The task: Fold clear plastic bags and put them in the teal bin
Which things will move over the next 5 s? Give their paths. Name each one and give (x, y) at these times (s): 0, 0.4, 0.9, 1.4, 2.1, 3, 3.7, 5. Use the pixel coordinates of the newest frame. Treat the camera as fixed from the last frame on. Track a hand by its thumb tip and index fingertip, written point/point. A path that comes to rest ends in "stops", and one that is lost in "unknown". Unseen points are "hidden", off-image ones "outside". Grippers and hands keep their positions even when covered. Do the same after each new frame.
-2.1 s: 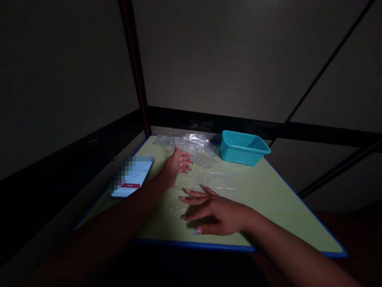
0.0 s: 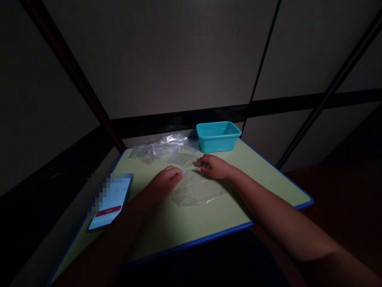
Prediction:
clear plastic bag: (198, 187) (199, 186) (194, 187) (192, 187) (190, 188) (189, 189) (194, 186) (190, 190)
left hand: (183, 174)/(184, 182) (187, 202)/(183, 185) (187, 198)/(182, 188) (187, 196)/(180, 190) (182, 188)/(179, 187) (186, 180)/(184, 172) (184, 188)/(179, 168) (173, 181)/(163, 175)
right hand: (198, 170)/(198, 167) (197, 178)/(195, 162) unknown

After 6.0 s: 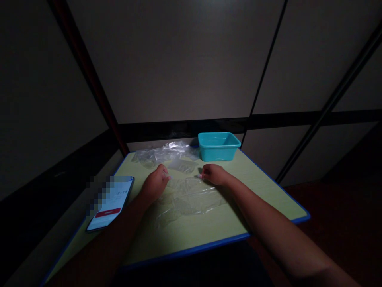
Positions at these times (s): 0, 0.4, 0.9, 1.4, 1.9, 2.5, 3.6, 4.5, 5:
left hand: (168, 177)/(167, 175) (167, 177)/(168, 174) (167, 177)/(168, 174) (183, 188)/(184, 178) (187, 202)/(190, 179) (185, 196)/(183, 176) (185, 199)/(180, 174) unknown
right hand: (200, 176)/(204, 176) (201, 179)/(204, 178) (205, 180)/(203, 177) (210, 185)/(208, 179) (213, 171)/(210, 171) (205, 174)/(204, 175) (203, 174)/(206, 174) (202, 169)/(206, 171) (202, 170)/(206, 173)

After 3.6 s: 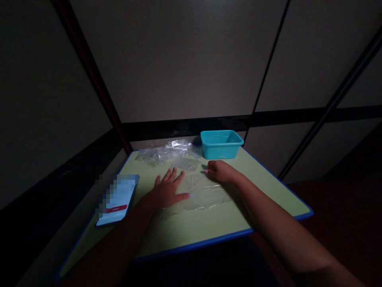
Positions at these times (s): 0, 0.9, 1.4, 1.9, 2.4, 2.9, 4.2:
right hand: (206, 171)/(209, 172) (205, 167)/(209, 169) (205, 168)/(209, 170) (205, 169)/(210, 171) (205, 168)/(209, 171) (208, 174)/(206, 172) (208, 194)/(207, 182)

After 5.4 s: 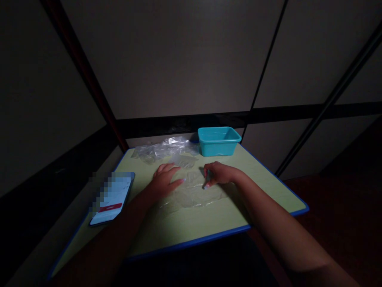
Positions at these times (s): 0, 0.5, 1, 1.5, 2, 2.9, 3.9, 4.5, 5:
left hand: (182, 181)/(181, 169) (169, 160)/(172, 163) (173, 164)/(173, 163) (172, 164)/(173, 163) (174, 165)/(174, 165) (175, 166)/(175, 167) (178, 170)/(177, 170) stops
right hand: (207, 189)/(206, 178) (207, 192)/(204, 176) (207, 193)/(204, 176) (207, 193)/(204, 177) (201, 174)/(199, 169) (205, 166)/(204, 166) stops

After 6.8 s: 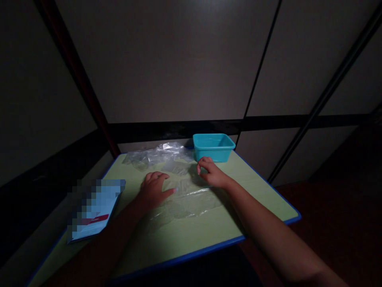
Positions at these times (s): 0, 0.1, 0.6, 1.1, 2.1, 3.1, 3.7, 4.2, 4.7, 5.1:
left hand: (173, 189)/(169, 179) (173, 189)/(169, 179) (173, 190)/(170, 179) (169, 182)/(167, 176) (133, 160)/(148, 168) (130, 162)/(134, 183) (134, 161)/(141, 176) (143, 160)/(149, 177) (181, 202)/(179, 200) (173, 258)/(190, 229)

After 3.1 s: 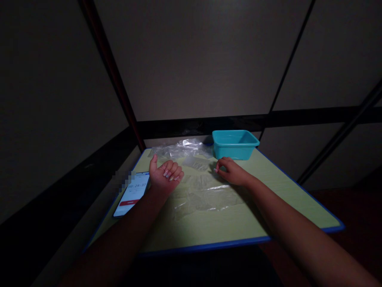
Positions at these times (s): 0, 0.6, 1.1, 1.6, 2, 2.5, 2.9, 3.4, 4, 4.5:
clear plastic bag: (205, 194) (205, 194) (205, 193) (208, 190) (207, 193) (206, 193) (206, 191) (206, 190) (208, 185) (210, 184)
left hand: (157, 154)/(162, 173) (161, 154)/(168, 168) (169, 154)/(175, 169) (203, 194)/(201, 192) (198, 243)/(212, 221) (197, 250)/(215, 215) (204, 243)/(221, 211) (203, 248)/(220, 213) (206, 227)/(217, 200) (202, 193)/(215, 185)
right hand: (216, 170)/(217, 171) (216, 171)/(217, 172) (217, 170)/(218, 170) (221, 168)/(223, 167) (219, 167)/(222, 167) (219, 167)/(222, 167) (219, 167)/(222, 167) (218, 168)/(221, 167) (214, 168)/(217, 171) (217, 187)/(215, 181)

